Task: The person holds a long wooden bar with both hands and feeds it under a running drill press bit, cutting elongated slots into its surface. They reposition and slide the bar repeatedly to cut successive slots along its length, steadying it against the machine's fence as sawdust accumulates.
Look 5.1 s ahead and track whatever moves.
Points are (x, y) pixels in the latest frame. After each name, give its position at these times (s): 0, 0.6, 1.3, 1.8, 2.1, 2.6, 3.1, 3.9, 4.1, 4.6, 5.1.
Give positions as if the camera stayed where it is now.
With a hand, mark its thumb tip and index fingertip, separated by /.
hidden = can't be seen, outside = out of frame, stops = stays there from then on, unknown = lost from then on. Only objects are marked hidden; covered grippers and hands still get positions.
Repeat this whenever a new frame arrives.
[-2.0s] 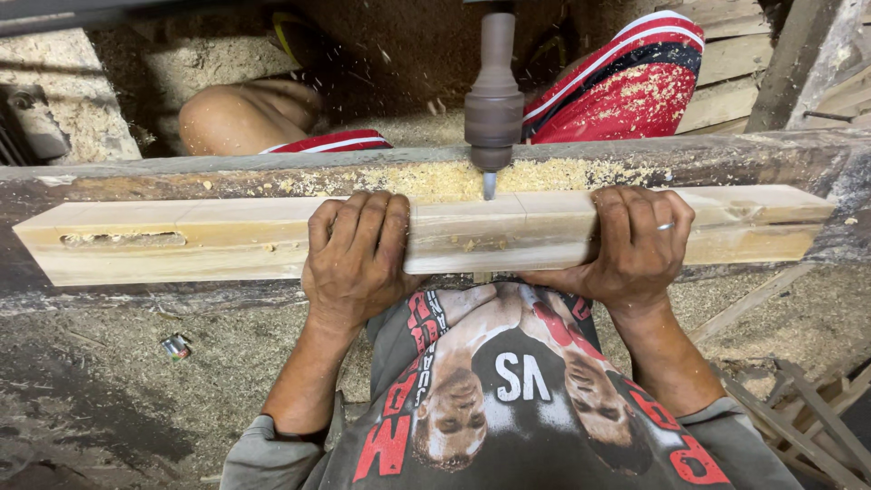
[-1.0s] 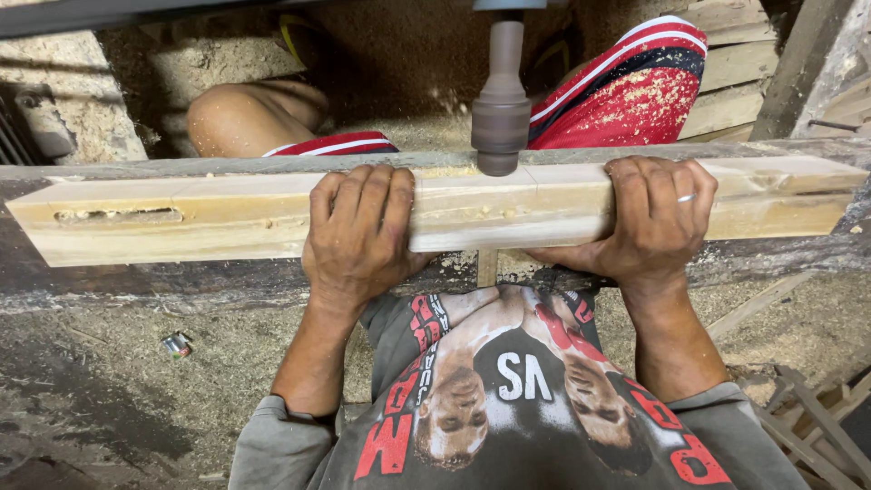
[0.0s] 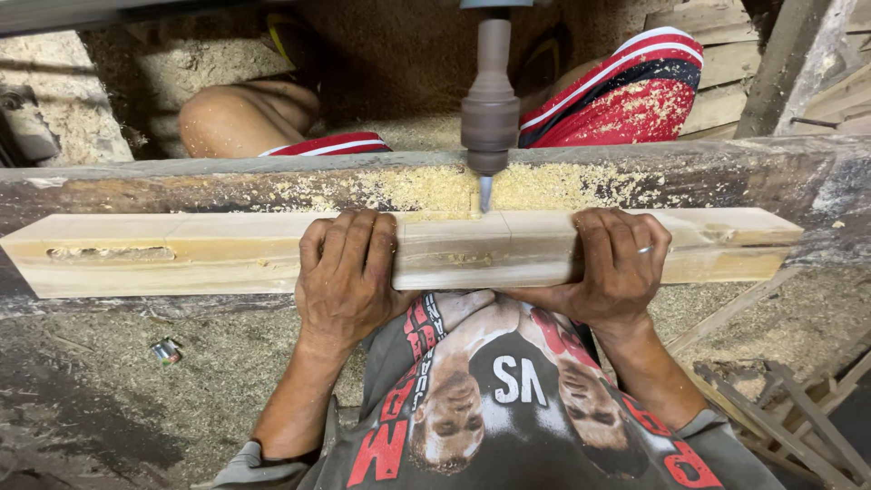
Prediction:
long pale wooden bar: (414, 252) (414, 249) (415, 242) (415, 228) (418, 215) (406, 246) (398, 247) (400, 244) (400, 242) (406, 239) (415, 227)
left hand: (418, 267)/(389, 214) (424, 263)/(392, 210) (417, 255)/(390, 204) (406, 249)/(386, 189) (405, 230)/(387, 170) (425, 259)/(388, 206) (411, 255)/(376, 210) (397, 260)/(383, 207) (400, 253)/(382, 203) (405, 256)/(386, 201) (416, 242)/(381, 186)
right hand: (498, 282)/(578, 220) (503, 277)/(583, 213) (502, 268)/(584, 203) (502, 261)/(588, 190) (508, 243)/(591, 169) (499, 273)/(576, 214) (490, 274)/(569, 216) (494, 274)/(574, 215) (495, 274)/(574, 215) (498, 268)/(578, 208) (496, 257)/(579, 189)

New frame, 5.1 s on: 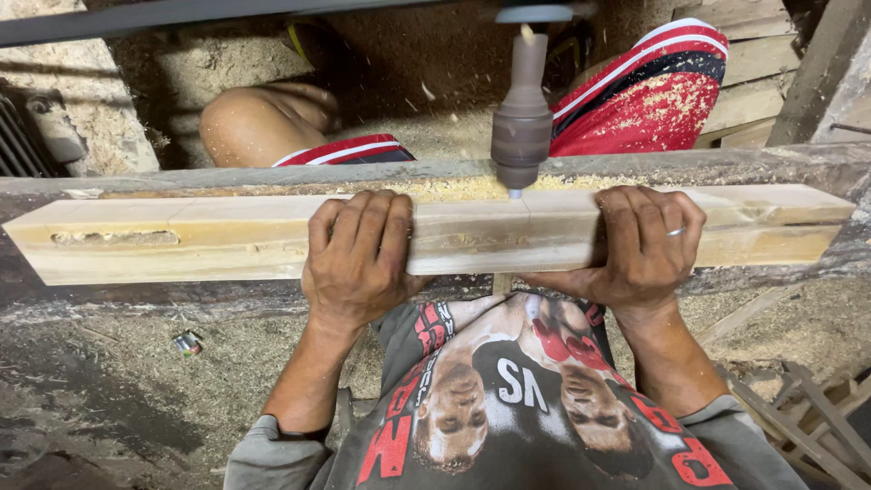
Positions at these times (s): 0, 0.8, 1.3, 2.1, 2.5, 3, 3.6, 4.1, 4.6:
long pale wooden bar: (434, 235) (425, 238) (412, 225) (473, 232) (507, 242) (543, 238) (449, 241) (457, 238) (519, 229)
left hand: (434, 250)/(400, 195) (440, 254)/(391, 194) (446, 239)/(388, 176) (495, 272)/(456, 190) (506, 271)/(438, 199) (512, 267)/(442, 205) (432, 266)/(357, 212) (449, 269)/(367, 205) (518, 263)/(444, 196)
right hand: (515, 266)/(603, 199) (524, 265)/(588, 202) (529, 287)/(592, 226) (581, 294)/(644, 232) (613, 273)/(667, 215) (610, 257)/(678, 191) (529, 270)/(588, 193) (527, 264)/(574, 188) (597, 254)/(652, 184)

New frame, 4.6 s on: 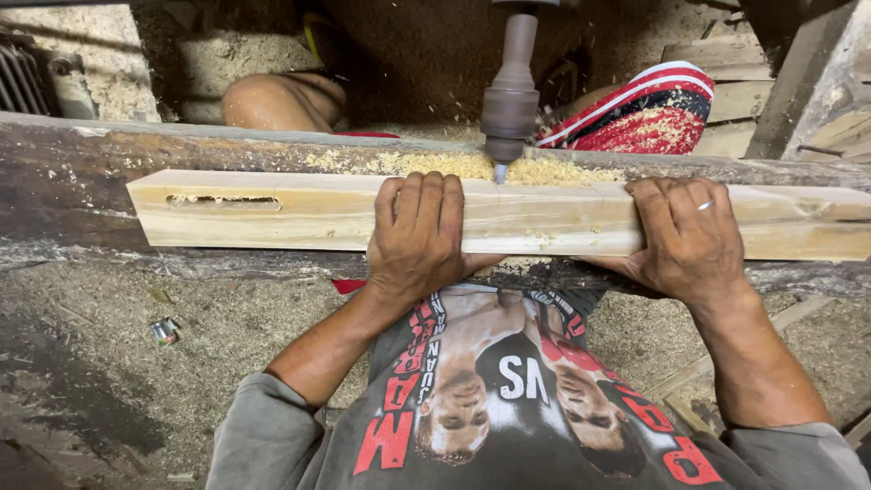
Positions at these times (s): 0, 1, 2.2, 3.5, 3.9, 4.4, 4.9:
long pale wooden bar: (514, 218) (455, 215) (418, 204) (506, 205) (434, 198) (432, 198) (517, 197)
left hand: (511, 247)/(447, 177) (454, 248)/(379, 172) (434, 235)/(361, 162) (519, 244)/(460, 163) (457, 237)/(381, 150) (445, 234)/(370, 152) (522, 234)/(463, 156)
right hand: (586, 251)/(639, 185) (522, 252)/(570, 185) (498, 252)/(550, 173) (581, 252)/(645, 178) (513, 253)/(566, 177) (496, 247)/(560, 171) (571, 236)/(655, 174)

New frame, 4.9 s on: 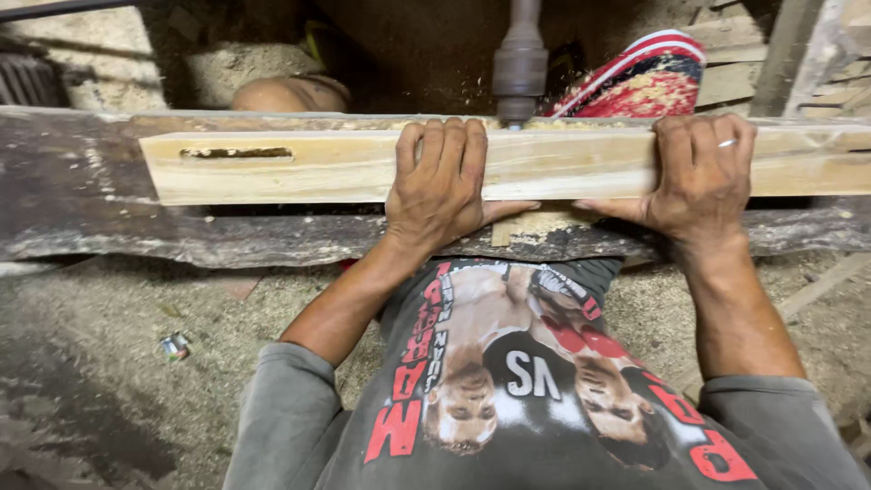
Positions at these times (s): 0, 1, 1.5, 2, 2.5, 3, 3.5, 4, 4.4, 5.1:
long pale wooden bar: (523, 165) (442, 167) (452, 159) (507, 155) (515, 154) (503, 153) (432, 167) (435, 152) (513, 151) (523, 159)
left hand: (529, 200)/(467, 124) (455, 201)/(376, 126) (473, 199)/(399, 119) (514, 194)/(443, 130) (517, 188)/(444, 115) (533, 189)/(463, 109) (460, 202)/(381, 123) (466, 180)/(386, 125) (548, 181)/(479, 112) (545, 195)/(477, 119)
right hand: (577, 203)/(656, 132) (501, 210)/(572, 137) (516, 202)/(590, 132) (554, 198)/(629, 132) (554, 199)/(629, 129) (570, 193)/(646, 126) (498, 205)/(568, 135) (512, 194)/(578, 122) (593, 187)/(667, 113) (581, 202)/(655, 132)

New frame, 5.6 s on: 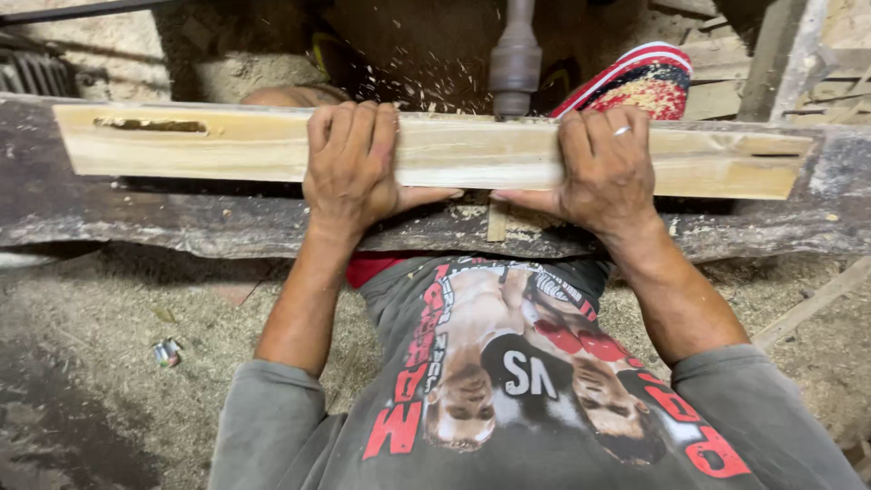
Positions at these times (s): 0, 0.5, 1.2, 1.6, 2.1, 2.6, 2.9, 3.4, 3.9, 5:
long pale wooden bar: (435, 154) (429, 154) (510, 145) (517, 168) (472, 150) (486, 153) (521, 146) (510, 140) (452, 147) (504, 240)
left hand: (455, 186)/(384, 111) (457, 187)/(381, 112) (541, 181)/(464, 117) (548, 199)/(484, 119) (500, 188)/(420, 112) (520, 189)/(439, 127) (542, 185)/(469, 113) (543, 175)/(455, 114) (471, 181)/(390, 105) (523, 242)/(483, 223)
right hand: (494, 197)/(565, 140) (493, 196)/(563, 126) (579, 193)/(651, 120) (581, 205)/(652, 140) (531, 193)/(603, 128) (545, 197)/(615, 125) (560, 186)/(637, 113) (541, 184)/(618, 103) (470, 182)/(551, 115) (531, 250)/(621, 237)

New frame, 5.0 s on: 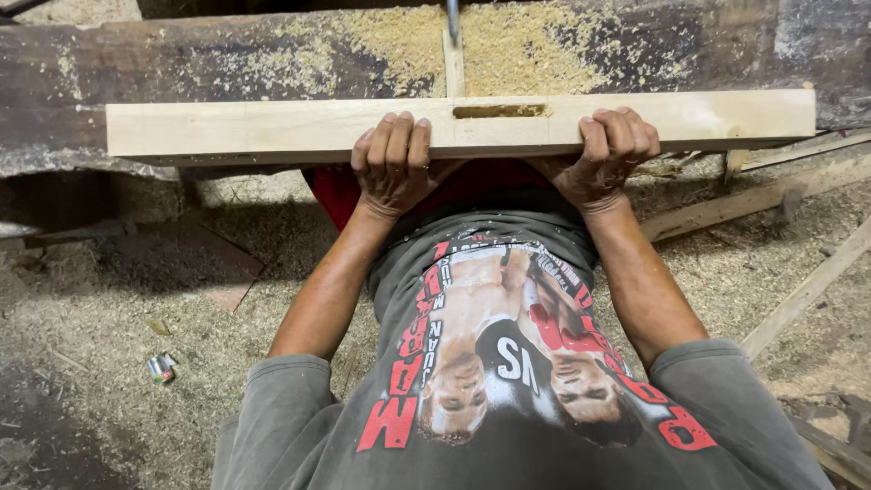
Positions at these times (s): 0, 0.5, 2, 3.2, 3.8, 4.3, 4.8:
long pale wooden bar: (463, 128) (476, 135) (392, 65) (478, 127) (478, 108) (483, 117) (484, 115)
left hand: (484, 135)/(434, 98) (497, 134)/(438, 95) (411, 105)/(336, 24) (493, 157)/(422, 109) (380, 133)/(373, 71) (381, 130)/(367, 92) (395, 132)/(372, 103)
right hand: (495, 145)/(576, 97) (493, 139)/(570, 100) (448, 103)/(491, 8) (536, 147)/(557, 68) (526, 121)/(579, 75) (542, 121)/(581, 90) (551, 113)/(582, 86)

